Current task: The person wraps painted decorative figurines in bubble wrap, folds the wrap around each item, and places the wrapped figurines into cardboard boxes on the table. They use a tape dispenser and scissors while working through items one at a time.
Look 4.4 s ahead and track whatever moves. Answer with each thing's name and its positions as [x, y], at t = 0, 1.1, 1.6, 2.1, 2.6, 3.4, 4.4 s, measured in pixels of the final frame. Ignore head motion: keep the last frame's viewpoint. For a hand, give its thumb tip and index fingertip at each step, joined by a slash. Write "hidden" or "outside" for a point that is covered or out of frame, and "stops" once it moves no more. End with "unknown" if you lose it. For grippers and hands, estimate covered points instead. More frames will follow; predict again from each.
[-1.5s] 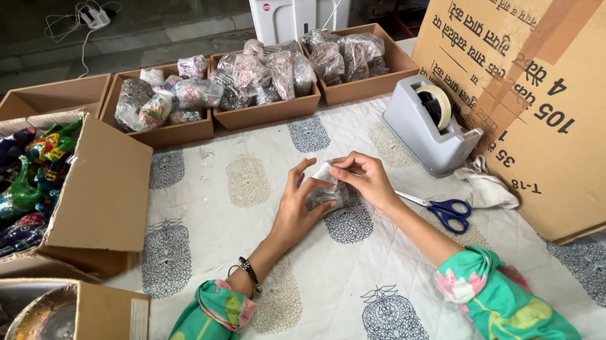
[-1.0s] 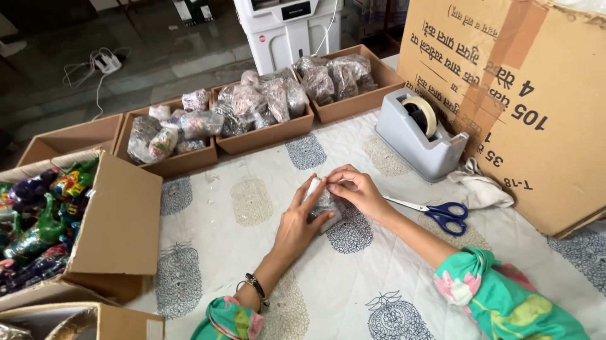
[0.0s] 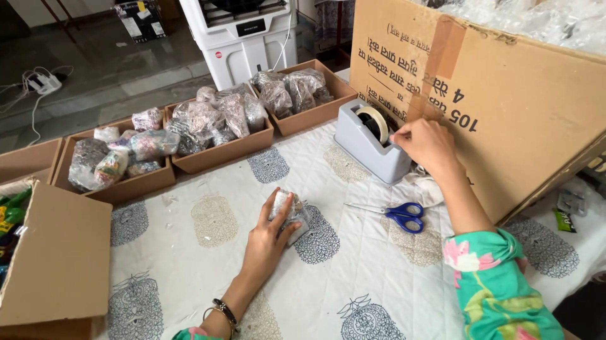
strip of clear tape: hidden hidden [404, 145] [411, 144] [418, 147] [292, 204] [295, 203]
right hand: [393, 139]/[400, 136] [405, 141]/[399, 137] [416, 143]/[413, 140] [421, 150]/[419, 144] [429, 159]/[425, 153] [294, 209]/[299, 198] [296, 209]/[306, 200]

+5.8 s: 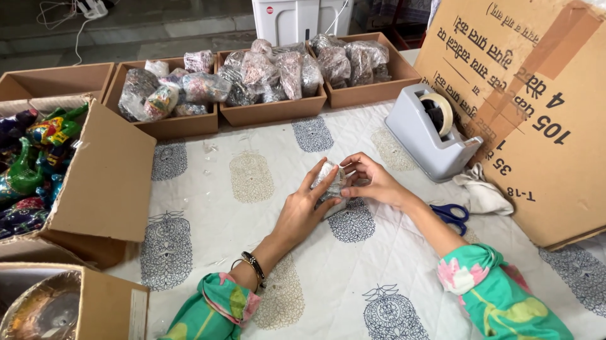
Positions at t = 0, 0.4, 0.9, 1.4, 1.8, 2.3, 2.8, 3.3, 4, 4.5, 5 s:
small bubble-wrapped figurine: [329, 187] [330, 188] [332, 188] [332, 187] [331, 187] [331, 188] [302, 155] [228, 61] [223, 61] [233, 60] [199, 51]
left hand: [340, 204]/[337, 167] [340, 203]/[336, 166] [341, 203]/[340, 168] [341, 205]/[342, 169] [341, 205]/[324, 157] [330, 189]/[325, 170] [296, 165]/[300, 142] [263, 86]/[242, 52] [293, 124]/[290, 106] [243, 71]/[229, 44] [208, 65]/[191, 49]
right hand: [344, 194]/[339, 167] [344, 185]/[338, 164] [346, 173]/[339, 170] [344, 172]/[340, 170] [343, 176]/[339, 171] [345, 173]/[340, 172] [348, 166]/[335, 171] [333, 179]/[332, 180] [335, 170]/[335, 172] [335, 176]/[336, 174] [334, 178]/[334, 173]

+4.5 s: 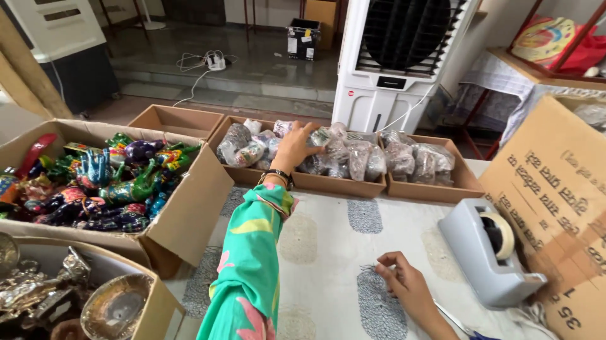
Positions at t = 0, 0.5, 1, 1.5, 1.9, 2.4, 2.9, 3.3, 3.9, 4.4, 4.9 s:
small bubble-wrapped figurine: [315, 138] [289, 122] [284, 128] [254, 122] stops
bubble-wrapped pink and blue figurine: [286, 153] [286, 153] [286, 153] [286, 153] [294, 151] [271, 118] [277, 131] stops
left hand: [320, 147]/[316, 125] [292, 134]/[283, 119] [289, 134]/[276, 122] [275, 120]/[275, 117] [294, 166]/[301, 147] [281, 123]/[276, 111] [323, 158]/[320, 155] [291, 185]/[291, 186] [265, 215]/[269, 209] [262, 200]/[265, 197] [269, 211]/[268, 208]

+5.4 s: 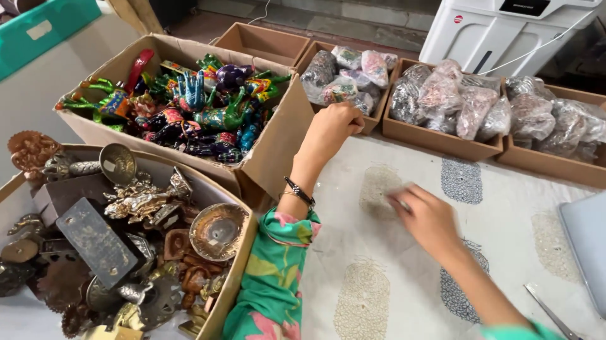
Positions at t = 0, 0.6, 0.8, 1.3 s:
left hand: [359, 127]/[359, 124] [347, 117]/[345, 118] [346, 115]/[345, 116] [351, 115]/[349, 114]
right hand: [392, 203]/[389, 197] [315, 186]/[315, 177] [311, 195]/[311, 189] [341, 190]/[343, 188]

